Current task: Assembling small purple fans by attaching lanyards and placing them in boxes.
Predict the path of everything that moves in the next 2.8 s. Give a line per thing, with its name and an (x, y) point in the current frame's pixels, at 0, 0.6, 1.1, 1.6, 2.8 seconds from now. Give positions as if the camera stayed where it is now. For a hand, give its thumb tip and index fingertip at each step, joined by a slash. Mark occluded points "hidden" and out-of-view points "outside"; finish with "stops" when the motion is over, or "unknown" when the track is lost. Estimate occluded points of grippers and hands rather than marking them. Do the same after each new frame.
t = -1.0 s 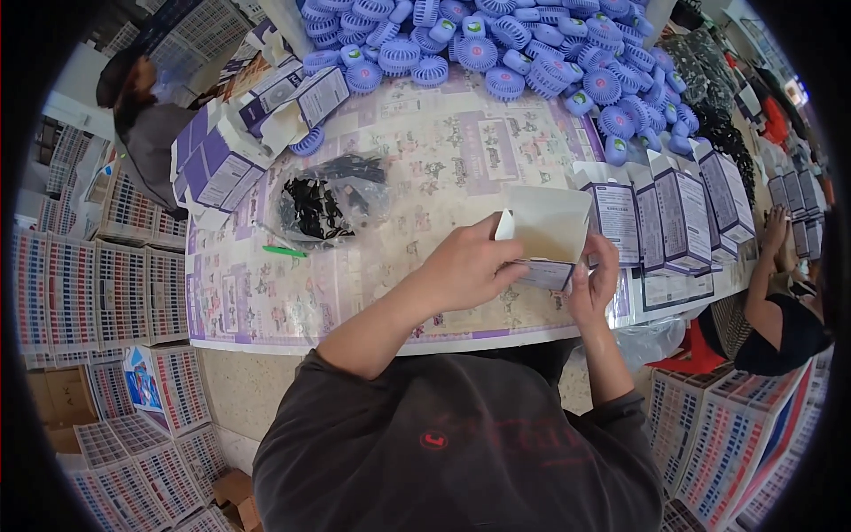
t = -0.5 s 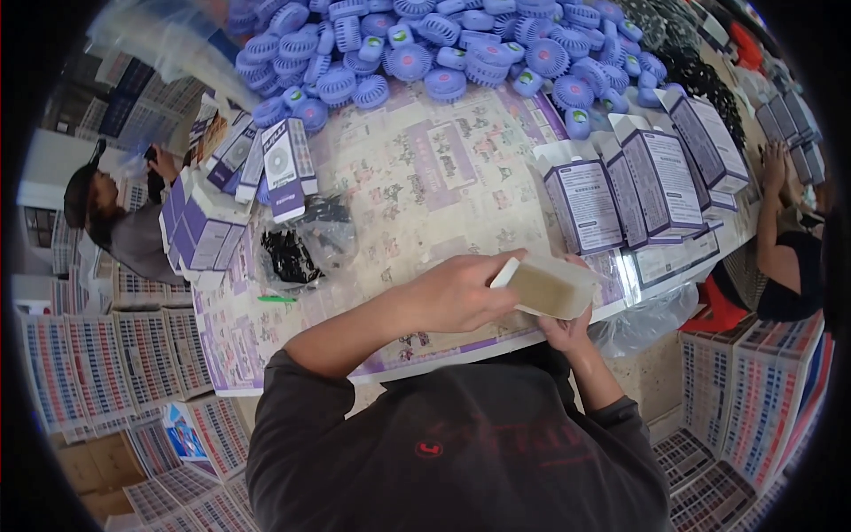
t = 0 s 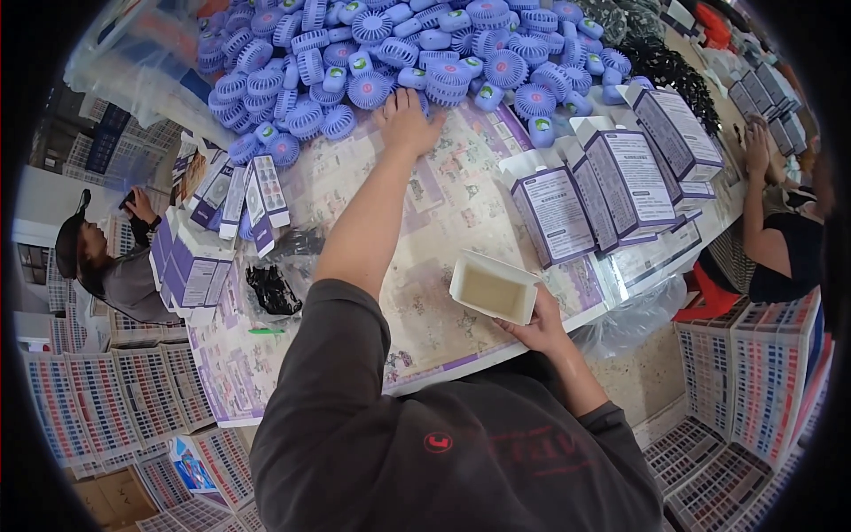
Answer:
open purple and white carton: (495, 290) (506, 266) (541, 277) (512, 259) (522, 243)
small purple fan: (415, 105) (420, 164) (504, 296) (498, 267) hidden
left hand: (437, 111)/(409, 88) (432, 188)/(411, 157) (516, 295)/(506, 247) (291, 273)/(288, 266) (495, 319)/(491, 301)
right hand: (501, 320)/(506, 278) (499, 308)/(510, 271) stops

